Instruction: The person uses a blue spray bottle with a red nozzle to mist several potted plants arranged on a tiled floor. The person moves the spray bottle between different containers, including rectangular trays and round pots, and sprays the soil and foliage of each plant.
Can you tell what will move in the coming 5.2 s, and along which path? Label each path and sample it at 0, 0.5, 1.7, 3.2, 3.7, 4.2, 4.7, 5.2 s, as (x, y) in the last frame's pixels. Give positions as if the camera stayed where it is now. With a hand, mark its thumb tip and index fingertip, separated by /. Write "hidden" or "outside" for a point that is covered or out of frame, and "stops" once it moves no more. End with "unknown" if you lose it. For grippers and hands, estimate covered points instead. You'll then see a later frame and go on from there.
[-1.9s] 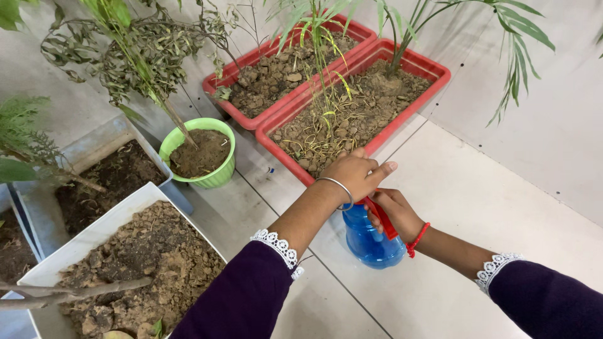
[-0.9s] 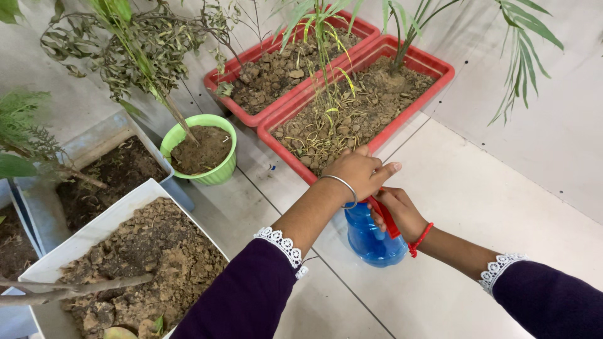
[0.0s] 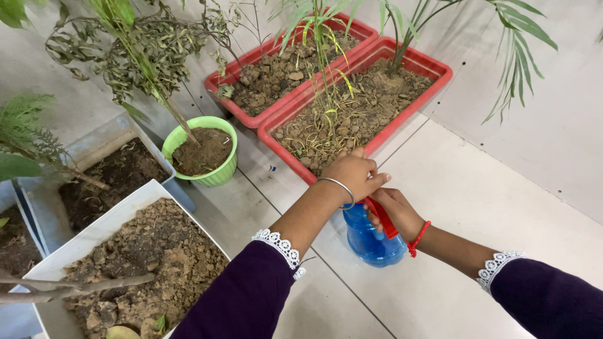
blue spray bottle with red nozzle: (371, 226) (370, 224) (390, 211) (400, 166) (403, 157) stops
left hand: (388, 180)/(373, 179) (359, 174)/(377, 166) (378, 177)/(361, 144) (393, 213)/(374, 178) (394, 220)/(378, 184) (397, 217)/(375, 176) (397, 211)/(371, 168) (397, 212)/(373, 169)
right hand: (374, 185)/(366, 208) (376, 195)/(372, 215) (411, 172)/(397, 188) (413, 131)/(404, 144) (420, 117)/(410, 141) (416, 125)/(408, 139) (415, 126)/(407, 138) (417, 118)/(407, 139)

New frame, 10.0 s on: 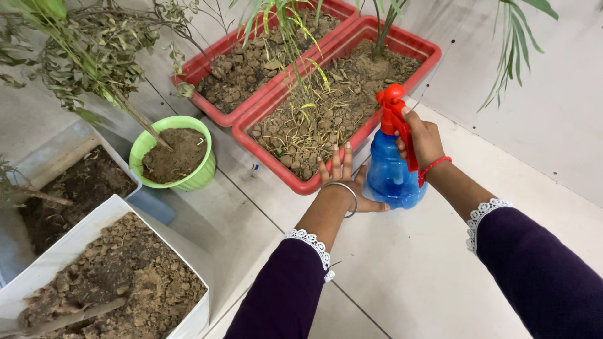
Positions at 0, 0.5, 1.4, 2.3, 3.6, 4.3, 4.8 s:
blue spray bottle with red nozzle: (393, 153) (392, 151) (393, 151) (393, 151) (358, 222) (354, 225) (354, 220)
left hand: (387, 214)/(361, 163) (388, 213)/(362, 163) (387, 212)/(361, 162) (388, 213)/(361, 164) (342, 172)/(338, 157) (317, 102)/(319, 76) (324, 163)/(341, 147)
right hand: (407, 111)/(399, 135) (404, 115)/(396, 131) (405, 103)/(396, 130) (405, 115)/(395, 130) (361, 179)/(359, 206) (360, 179)/(358, 206) (358, 178)/(347, 199)

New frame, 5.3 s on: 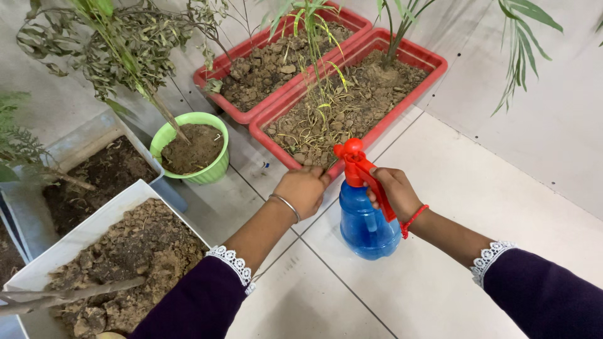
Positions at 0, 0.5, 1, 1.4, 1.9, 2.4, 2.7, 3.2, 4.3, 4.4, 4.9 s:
left hand: (318, 194)/(324, 181) (329, 197)/(326, 192) (332, 198)/(328, 186) (334, 198)/(329, 184) (335, 199)/(326, 181) (353, 222)/(326, 183) stops
right hand: (375, 169)/(367, 186) (366, 163)/(357, 184) (363, 156)/(360, 182) (368, 162)/(360, 177) (368, 161)/(361, 177) (365, 156)/(357, 178) (364, 162)/(355, 178) (363, 163)/(355, 177) (363, 155)/(356, 177) stops

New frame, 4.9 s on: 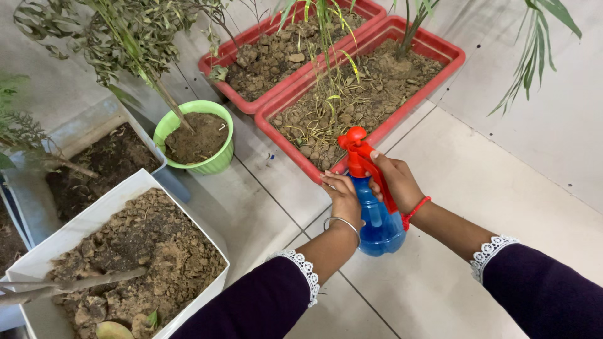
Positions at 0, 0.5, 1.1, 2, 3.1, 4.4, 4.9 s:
blue spray bottle with red nozzle: (371, 199) (371, 199) (372, 200) (375, 202) (363, 229) (272, 195) (269, 192)
left hand: (359, 220)/(333, 178) (359, 220)/(333, 178) (359, 220)/(334, 178) (346, 206)/(334, 181) (351, 92)/(335, 72) (248, 196)/(248, 189) (259, 196)/(251, 191)
right hand: (377, 152)/(366, 175) (376, 155)/(369, 177) (376, 154)/(369, 177) (385, 162)/(375, 180) (374, 196)/(361, 211) (266, 151)/(265, 168) (245, 140)/(256, 165)

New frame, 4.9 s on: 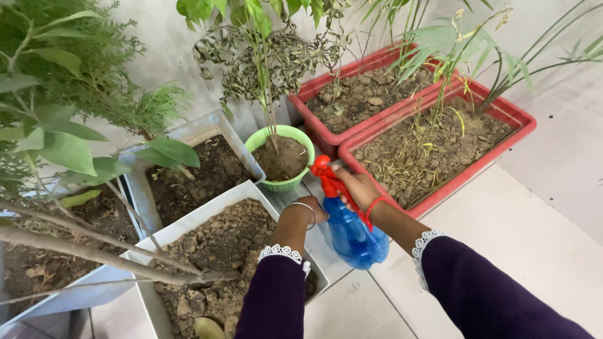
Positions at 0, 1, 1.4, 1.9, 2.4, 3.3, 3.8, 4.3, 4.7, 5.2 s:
blue spray bottle with red nozzle: (349, 218) (332, 206) stops
left hand: (327, 220)/(317, 214) (332, 208)/(306, 191) (336, 215)/(302, 186) stops
right hand: (337, 168)/(338, 192) (327, 170)/(326, 186) (321, 157)/(326, 185) (326, 157)/(329, 182) (328, 163)/(328, 182) (329, 156)/(331, 183) (328, 162)/(328, 183) (329, 158)/(330, 182) (329, 159)/(330, 182) (327, 163)/(327, 181)

